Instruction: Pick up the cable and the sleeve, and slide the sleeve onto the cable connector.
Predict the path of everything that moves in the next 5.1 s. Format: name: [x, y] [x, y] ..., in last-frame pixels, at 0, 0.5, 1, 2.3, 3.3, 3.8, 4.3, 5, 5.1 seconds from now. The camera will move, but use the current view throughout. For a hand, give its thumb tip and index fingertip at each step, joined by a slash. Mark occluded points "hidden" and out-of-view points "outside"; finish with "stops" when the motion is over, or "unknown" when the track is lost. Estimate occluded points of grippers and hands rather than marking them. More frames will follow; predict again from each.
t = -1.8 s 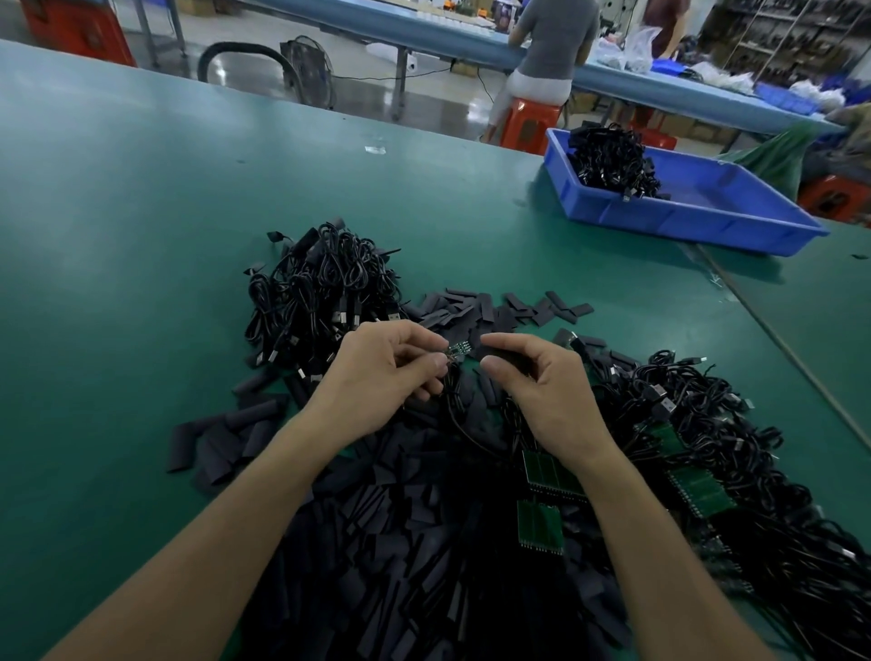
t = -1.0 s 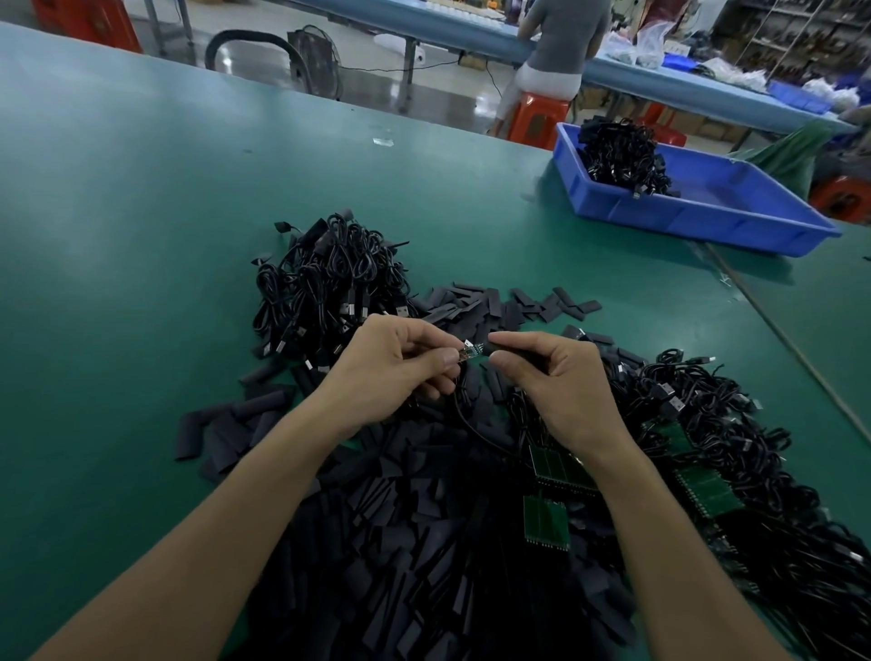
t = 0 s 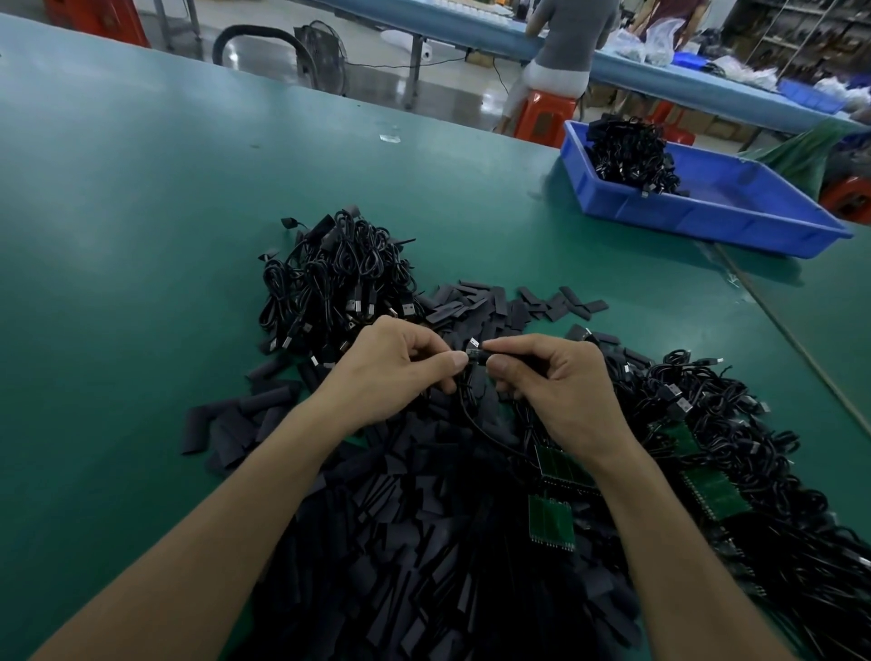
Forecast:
black USB cable with small circuit board: [468, 360] [473, 363] [474, 360] [401, 249] [347, 283] [347, 283] [347, 283] hidden hidden
black sleeve: [514, 360] [517, 363] [499, 342] [445, 216] hidden hidden hidden hidden hidden
black USB cable with small circuit board: hidden hidden hidden hidden [535, 396] [539, 398] [540, 395] [434, 342] [433, 340]
bunch of black cables on green circuit board panel: [563, 439] [563, 439] [563, 439] [563, 439] [572, 434] [582, 435] [596, 437] [559, 458] [559, 458]
left hand: [464, 352]/[454, 379] [466, 359]/[460, 383] [469, 362]/[467, 388] [394, 258]/[397, 264] [481, 323]/[477, 312] [549, 384]/[540, 384] [541, 345]/[549, 359] [428, 302]/[443, 259] [430, 308]/[445, 267]
right hand: [487, 362]/[483, 342] [493, 362]/[485, 351] [491, 343]/[512, 319] [526, 332]/[529, 302] [534, 367]/[543, 370] [554, 375]/[554, 376] [576, 383]/[573, 382] [503, 367]/[505, 361] [490, 372]/[499, 358]

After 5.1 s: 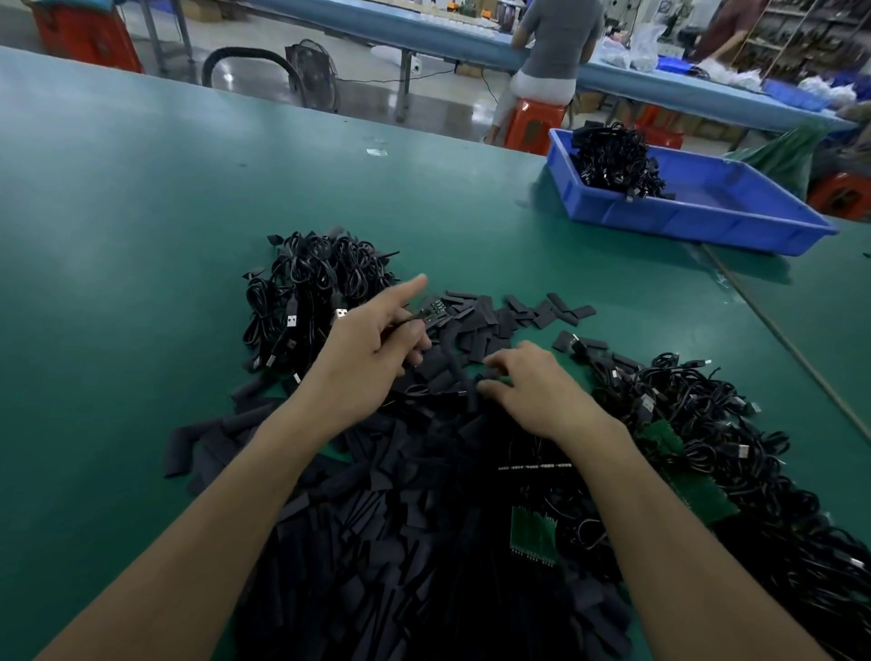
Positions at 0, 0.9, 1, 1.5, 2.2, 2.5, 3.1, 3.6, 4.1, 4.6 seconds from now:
black USB cable with small circuit board: [415, 354] [420, 372] [420, 374] [423, 376] [430, 380] [431, 381] [436, 388] [441, 382] stops
black sleeve: [487, 377] [473, 384] [477, 368] [493, 358] [502, 355] [501, 356] [491, 368] stops
left hand: [411, 323]/[424, 281] [424, 347]/[435, 332] [426, 347]/[434, 339] [431, 351]/[438, 342] [442, 350]/[449, 353] [443, 355]/[450, 354] [449, 363]/[444, 353] [450, 352]/[440, 381] [446, 360]/[443, 381] [452, 362]/[448, 383]
right hand: [476, 383]/[486, 369] [486, 370]/[473, 369] [492, 360]/[474, 350] [475, 363]/[476, 349] [479, 355]/[484, 340] [479, 356]/[484, 340] [461, 371]/[461, 346] [467, 370]/[471, 344] [466, 377]/[469, 349] [469, 369]/[472, 353]

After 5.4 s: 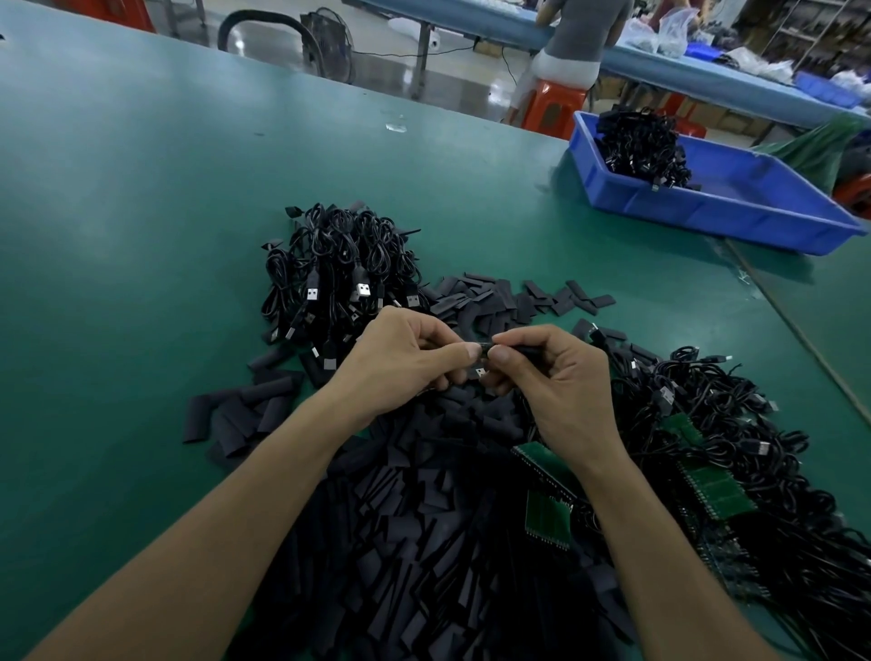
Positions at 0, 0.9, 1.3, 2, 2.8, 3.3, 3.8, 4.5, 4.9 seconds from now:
black USB cable with small circuit board: [468, 365] [473, 358] [475, 357] [477, 355] [477, 349] [362, 257] [347, 242] [344, 265] [344, 265]
black sleeve: [516, 353] [515, 326] [517, 343] [508, 323] [526, 312] [379, 171] [312, 165] [269, 234] [269, 234]
bunch of black cables on green circuit board panel: [550, 463] [550, 463] [550, 463] [550, 463] [550, 463] [552, 453] [578, 428] [593, 422] [598, 428]
left hand: [476, 349]/[467, 363] [476, 342]/[483, 362] [478, 348]/[480, 361] [482, 344]/[485, 360] [493, 343]/[494, 349] [359, 194]/[375, 245] [376, 220]/[322, 188] [563, 371]/[537, 360] [563, 378]/[555, 385]
right hand: [492, 352]/[496, 340] [505, 331]/[524, 292] [504, 345]/[507, 332] [511, 327]/[526, 300] [515, 318]/[541, 297] [510, 498]/[493, 416] [545, 374]/[554, 365] [559, 367]/[564, 370] [573, 369]/[572, 369]

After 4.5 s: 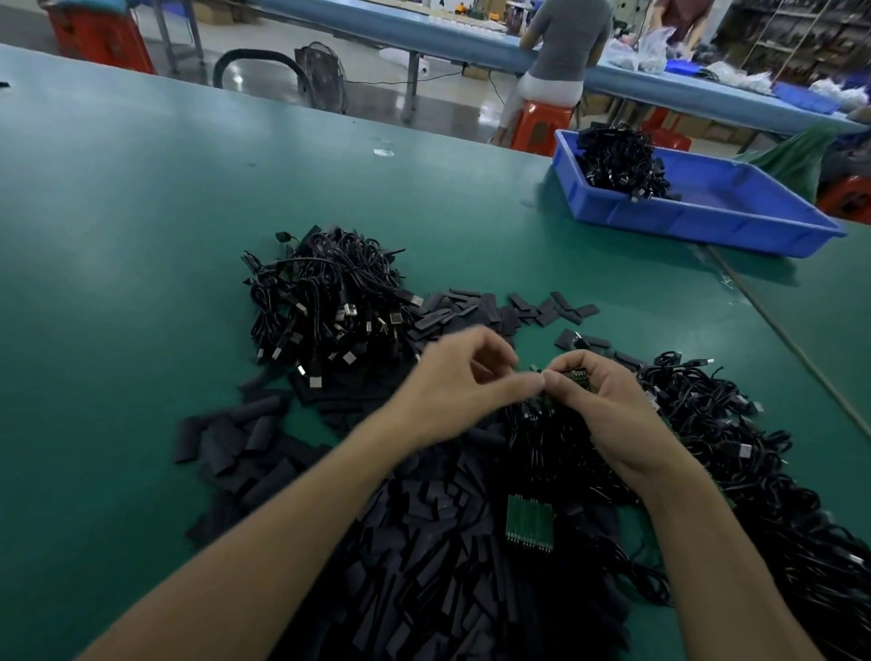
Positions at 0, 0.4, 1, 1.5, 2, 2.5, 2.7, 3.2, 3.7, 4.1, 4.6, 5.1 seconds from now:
black USB cable with small circuit board: [531, 409] [537, 413] [559, 398] [585, 365] [551, 365] [521, 362] [505, 334] [504, 295] [504, 361] [536, 343] [486, 318] [444, 405]
bunch of black cables on green circuit board panel: [569, 429] [572, 435] [596, 406] [664, 376] [634, 379] [551, 352] [569, 321] [626, 342] [535, 351] [605, 338] [613, 360] [543, 447]
left hand: [539, 380]/[515, 370] [541, 387]/[533, 394] [534, 358]/[538, 367] [499, 316]/[505, 329] [447, 276]/[446, 286] [509, 327]/[509, 349] [463, 322]/[470, 345] [339, 239]/[352, 261] [475, 301]/[476, 316] [495, 387]/[474, 413] [339, 276]/[357, 289] [343, 278]/[351, 282]
right hand: [536, 377]/[541, 380] [548, 378]/[547, 378] [577, 349]/[580, 352] [716, 305]/[718, 304] [657, 297]/[669, 302] [545, 268]/[538, 286] [610, 238]/[598, 254] [650, 257]/[631, 281] [539, 269]/[537, 290] [633, 251]/[614, 266] [635, 276]/[632, 294] [482, 434]/[503, 435]

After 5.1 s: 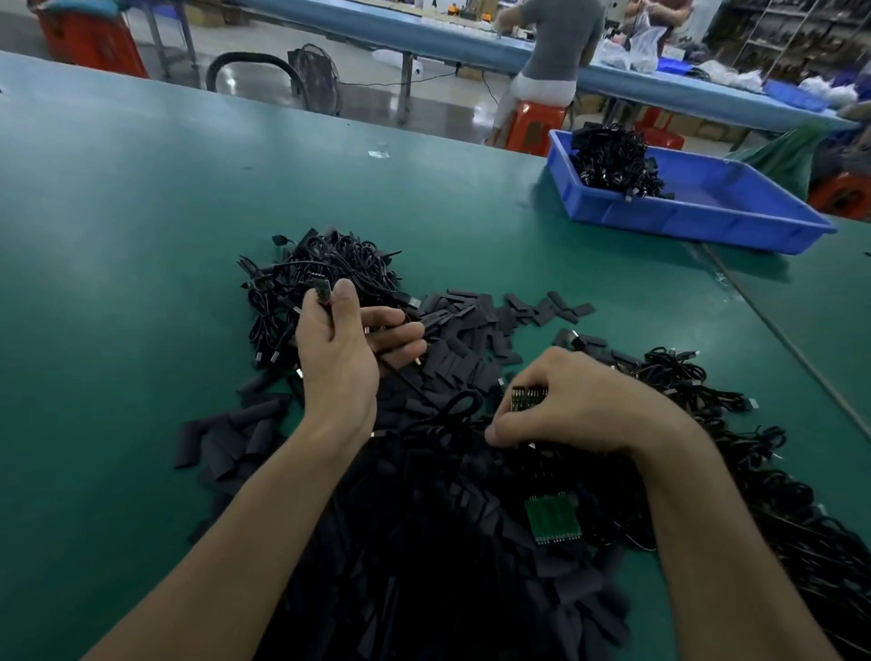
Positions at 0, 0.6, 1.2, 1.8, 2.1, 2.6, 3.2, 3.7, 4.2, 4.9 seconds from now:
black USB cable with small circuit board: [442, 406] [440, 375] [450, 352] [442, 338] [464, 340] [481, 362] [467, 365] [458, 332] [497, 315] [640, 243]
bunch of black cables on green circuit board panel: [542, 447] [529, 436] [530, 414] [526, 416] [531, 411] [539, 410] [533, 409] [534, 434] stops
left hand: [340, 282]/[348, 285] [441, 332]/[414, 346] [482, 388]/[447, 372] [473, 375]/[435, 358] [459, 345]/[456, 329] [473, 380]/[472, 366] [441, 313]/[471, 393] [459, 362]/[467, 354] [441, 352]/[452, 348] [435, 358]/[448, 360]
right hand: [480, 435]/[501, 435] [465, 398]/[468, 401] [485, 353]/[486, 353] [471, 366]/[475, 375] [492, 362]/[496, 371] [501, 338]/[503, 347] [495, 340]/[498, 347] [480, 330]/[484, 372] [495, 325]/[503, 324] [625, 265]/[622, 264]

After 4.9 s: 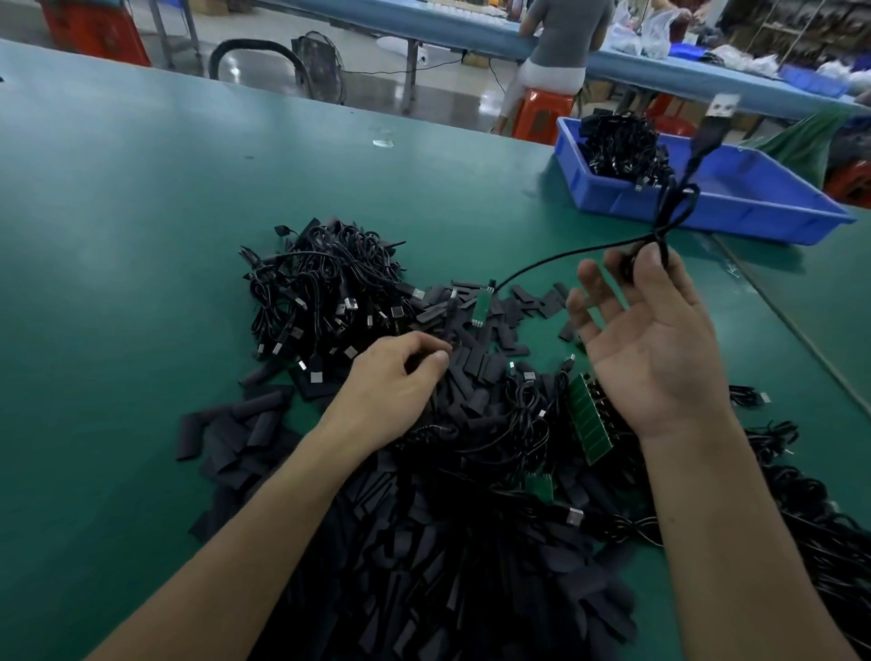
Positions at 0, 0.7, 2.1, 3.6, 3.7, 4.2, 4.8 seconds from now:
black USB cable with small circuit board: [653, 232] [454, 351] [418, 347] [447, 343] [448, 343] [455, 349] [470, 358]
black sleeve: hidden hidden [505, 337] [513, 338] [514, 338] [517, 343] [527, 354]
left hand: [440, 350]/[453, 352] [406, 305]/[438, 337] [415, 338]/[408, 297] [438, 339]/[440, 359] [440, 342]/[439, 361] [447, 348]/[459, 357] [458, 353]/[478, 363]
right hand: [637, 254]/[633, 253] [477, 364]/[466, 349] [492, 337]/[497, 331] [482, 346]/[491, 315] [483, 346]/[491, 315] [490, 353]/[494, 323] [503, 364]/[497, 341]

